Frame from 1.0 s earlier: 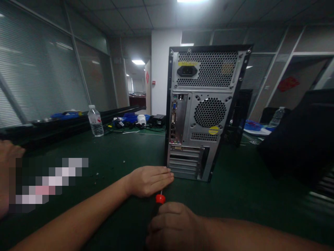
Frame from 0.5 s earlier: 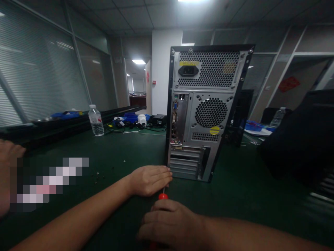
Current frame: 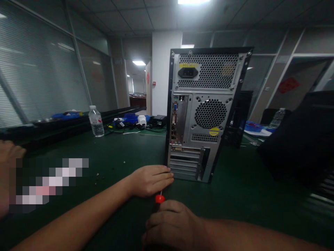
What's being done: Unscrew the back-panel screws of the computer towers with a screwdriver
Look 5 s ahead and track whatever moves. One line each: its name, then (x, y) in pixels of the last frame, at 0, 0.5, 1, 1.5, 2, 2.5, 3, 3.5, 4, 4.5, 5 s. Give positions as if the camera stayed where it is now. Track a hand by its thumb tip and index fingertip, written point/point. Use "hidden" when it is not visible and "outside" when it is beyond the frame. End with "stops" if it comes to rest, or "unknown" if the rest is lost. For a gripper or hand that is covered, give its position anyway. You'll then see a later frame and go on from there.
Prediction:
red and black screwdriver: (160, 199) (164, 199) (162, 197) (163, 195) (158, 195) (165, 195) (159, 194) (164, 200) stops
left hand: (166, 187)/(173, 181) (168, 188)/(172, 183) (163, 184)/(169, 180) (163, 182)/(170, 178) (165, 186)/(172, 178) (167, 185)/(170, 179) (164, 182)/(168, 177) (166, 180)/(166, 178) (165, 180)/(171, 175) (163, 184)/(170, 180) (166, 183)/(167, 181)
right hand: outside/(144, 242) outside/(151, 246) outside/(134, 245) outside/(166, 238) outside/(141, 228) outside/(160, 234) outside/(140, 234) outside/(143, 247) outside/(144, 247) outside/(142, 250) outside

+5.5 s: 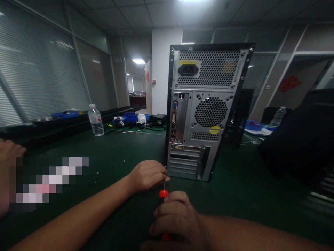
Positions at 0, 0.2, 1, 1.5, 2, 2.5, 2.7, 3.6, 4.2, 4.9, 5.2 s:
right hand: outside/(142, 246) outside/(141, 243) outside/(149, 240) outside/(149, 247) outside/(157, 242) outside/(145, 243) outside/(157, 244) outside/(146, 244) outside/(139, 247) outside outside/(153, 248)

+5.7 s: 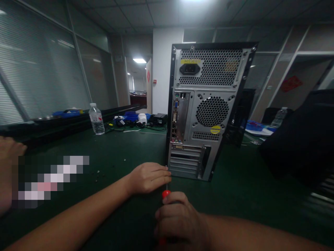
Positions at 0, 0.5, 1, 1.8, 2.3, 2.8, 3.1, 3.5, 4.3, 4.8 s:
red and black screwdriver: (166, 194) (156, 199) (159, 193) (165, 194) (164, 189) (166, 190) (166, 187) (165, 189) (163, 191) (157, 198)
left hand: (166, 182)/(171, 180) (169, 180)/(161, 180) (172, 179)/(165, 177) (170, 185)/(167, 180) (164, 184)/(171, 179) (169, 181)/(169, 179) (167, 185)/(174, 178) (168, 183)/(171, 179) (167, 184)/(167, 181) (166, 186)/(162, 182)
right hand: outside/(152, 248) outside/(150, 247) outside/(141, 240) outside/(158, 250) outside/(151, 238) (176, 250)/(167, 236) (176, 247)/(159, 226) outside/(166, 224) (166, 242)/(150, 219) outside/(135, 240)

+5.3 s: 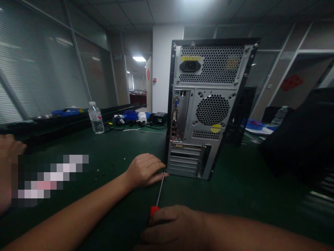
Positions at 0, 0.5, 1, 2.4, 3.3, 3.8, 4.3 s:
left hand: (165, 175)/(164, 168) (163, 170)/(163, 166) (161, 168)/(165, 165) (160, 168)/(163, 164) (162, 167)/(161, 165) (163, 168)/(161, 167) (164, 171)/(163, 169)

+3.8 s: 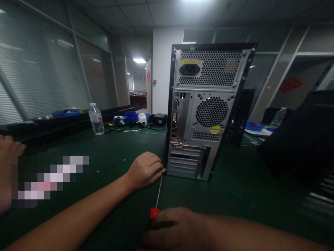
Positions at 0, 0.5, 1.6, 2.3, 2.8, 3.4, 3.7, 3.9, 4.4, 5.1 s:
red and black screwdriver: (155, 213) (155, 212) (156, 208) (155, 208) (155, 207) (157, 202) (157, 201) (158, 201) (157, 202) (156, 199)
right hand: outside outside outside outside/(139, 250) outside/(139, 247) outside/(142, 234) outside/(144, 232) outside/(143, 231) outside/(141, 235) outside/(140, 232)

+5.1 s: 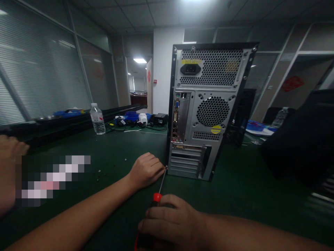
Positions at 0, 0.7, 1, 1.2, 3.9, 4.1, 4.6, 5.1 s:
red and black screwdriver: (157, 198) (158, 196) (159, 195) (163, 195) hidden (166, 191) (167, 196) (168, 197)
left hand: (165, 168)/(161, 169) (165, 169)/(163, 168) (165, 168)/(164, 168) (165, 171)/(165, 169) (168, 179)/(175, 173) (168, 180)/(175, 174) (169, 179)/(174, 173) (168, 181)/(173, 177)
right hand: outside/(142, 230) outside/(142, 226) outside/(143, 239) outside/(151, 233) unknown

